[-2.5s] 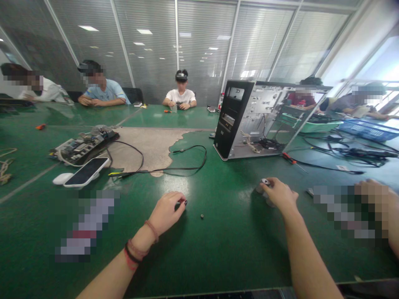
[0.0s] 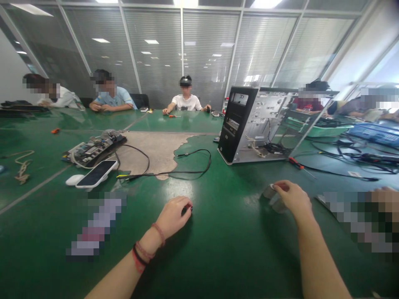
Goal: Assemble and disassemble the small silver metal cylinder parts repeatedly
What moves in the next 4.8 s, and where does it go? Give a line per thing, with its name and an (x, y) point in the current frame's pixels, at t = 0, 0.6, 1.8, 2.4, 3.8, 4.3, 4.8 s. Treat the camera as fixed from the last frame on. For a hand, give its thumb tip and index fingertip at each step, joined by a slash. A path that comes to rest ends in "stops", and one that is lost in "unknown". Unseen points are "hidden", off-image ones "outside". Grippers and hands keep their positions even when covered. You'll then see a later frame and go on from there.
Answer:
silver metal cylinder: (279, 204) (279, 204) (283, 206) (273, 203) (204, 213) (206, 210) (212, 205)
left hand: (189, 208)/(193, 211) (188, 210)/(192, 212) (189, 212)/(191, 214) (190, 211)/(193, 214) (196, 219)/(201, 213) (196, 214)/(198, 211) (193, 213)/(198, 211)
right hand: (275, 186)/(275, 187) (279, 185)/(284, 183) (278, 205)/(288, 199) (269, 206)/(276, 197) (205, 218)/(204, 207) (210, 206)/(211, 199) (214, 199)/(209, 202)

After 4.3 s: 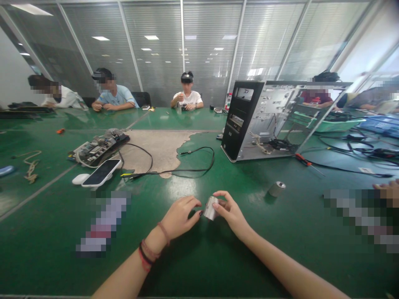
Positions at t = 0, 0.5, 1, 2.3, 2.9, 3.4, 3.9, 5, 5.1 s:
left hand: (200, 212)/(203, 210) (198, 212)/(202, 210) (197, 212)/(202, 210) (197, 212)/(201, 213) (199, 220)/(209, 207) (202, 221)/(209, 202) (202, 219)/(209, 201) (201, 218)/(206, 197) (201, 219)/(206, 197)
right hand: (214, 205)/(215, 197) (218, 197)/(214, 201) (215, 202)/(209, 209) (213, 206)/(209, 200) (209, 220)/(208, 204) (209, 224)/(207, 208) (209, 220)/(207, 204) (208, 210)/(205, 208) (208, 210)/(205, 207)

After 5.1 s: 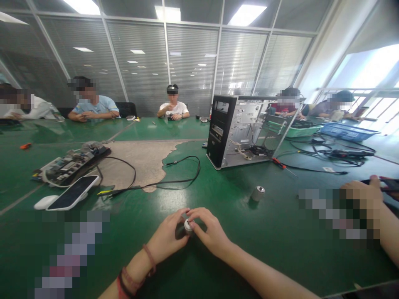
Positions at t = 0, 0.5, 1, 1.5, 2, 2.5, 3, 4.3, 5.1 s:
silver metal cylinder: (188, 226) (189, 227) (189, 227) (189, 227) (189, 226) (190, 226) (202, 214) (270, 212) (270, 212)
tiny metal insert: hidden (204, 204) (215, 210) (204, 229) hidden hidden hidden (204, 232) (214, 222)
left hand: (186, 235)/(190, 211) (185, 237)/(191, 212) (185, 237)/(191, 213) (184, 237)/(191, 213) (187, 239)/(189, 213) (174, 220)/(182, 212) (175, 220)/(182, 217) (174, 221)/(180, 220) (175, 224)/(181, 222)
right hand: (192, 225)/(188, 223) (207, 206)/(205, 206) (217, 211)/(216, 212) (207, 230)/(204, 230) (194, 238)/(190, 221) (189, 239)/(188, 223) (203, 222)/(201, 208) (271, 210)/(282, 199) (219, 225)/(216, 225)

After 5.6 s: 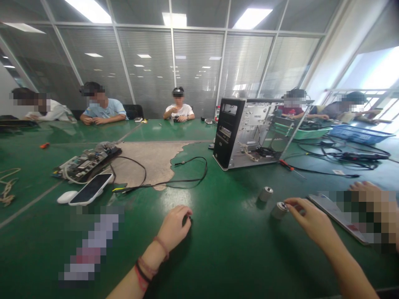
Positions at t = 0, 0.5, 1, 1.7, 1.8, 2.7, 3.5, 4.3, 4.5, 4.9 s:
silver metal cylinder: (266, 194) (266, 194) (267, 195) (237, 188) (223, 194) (207, 222) (208, 216) (204, 217) (205, 216) (205, 220)
right hand: (288, 207)/(285, 205) (283, 206)/(283, 204) (267, 194)/(270, 190) (240, 190)/(239, 184) (227, 197)/(225, 190) (208, 217)/(208, 210) (209, 207)/(204, 212) (208, 210)/(205, 209) (207, 214)/(207, 206) (206, 227)/(204, 210)

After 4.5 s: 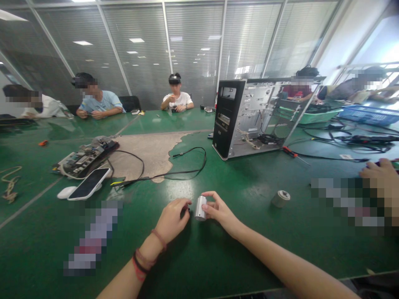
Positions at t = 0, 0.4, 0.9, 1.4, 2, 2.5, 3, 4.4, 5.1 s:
left hand: (187, 211)/(193, 206) (187, 211)/(193, 206) (191, 215)/(198, 209) (192, 217)/(198, 208) (192, 212)/(196, 212) stops
right hand: (203, 206)/(203, 198) (201, 219)/(199, 202) (201, 218)/(197, 205) (202, 220)/(199, 205) (200, 215)/(201, 199) (202, 209)/(203, 197) (206, 199)/(205, 198) (206, 210)/(207, 195) (202, 222)/(196, 206)

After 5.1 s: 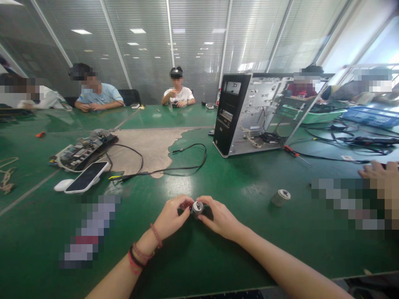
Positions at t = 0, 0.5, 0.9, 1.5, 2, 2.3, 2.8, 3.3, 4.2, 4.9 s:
silver metal cylinder: (198, 209) (198, 210) (197, 210) (196, 209) (197, 209) (197, 209) (197, 209) (197, 211) (223, 181) (269, 182)
tiny metal insert: hidden hidden hidden hidden hidden (207, 194) (207, 210) stops
left hand: (190, 208)/(197, 207) (189, 208)/(196, 208) (192, 214)/(197, 207) (197, 215)/(199, 207) (195, 216)/(199, 207) (195, 215)/(199, 207) (195, 216)/(199, 207) (189, 215)/(194, 206) (185, 203)/(188, 202) (185, 205)/(189, 203)
right hand: (201, 218)/(196, 203) (201, 214)/(197, 202) (200, 208)/(196, 206) (200, 207)/(197, 206) (204, 203)/(200, 203) (211, 197)/(207, 196) (210, 211)/(208, 213) (203, 217)/(198, 204) (222, 185)/(224, 178) (267, 182)/(269, 178)

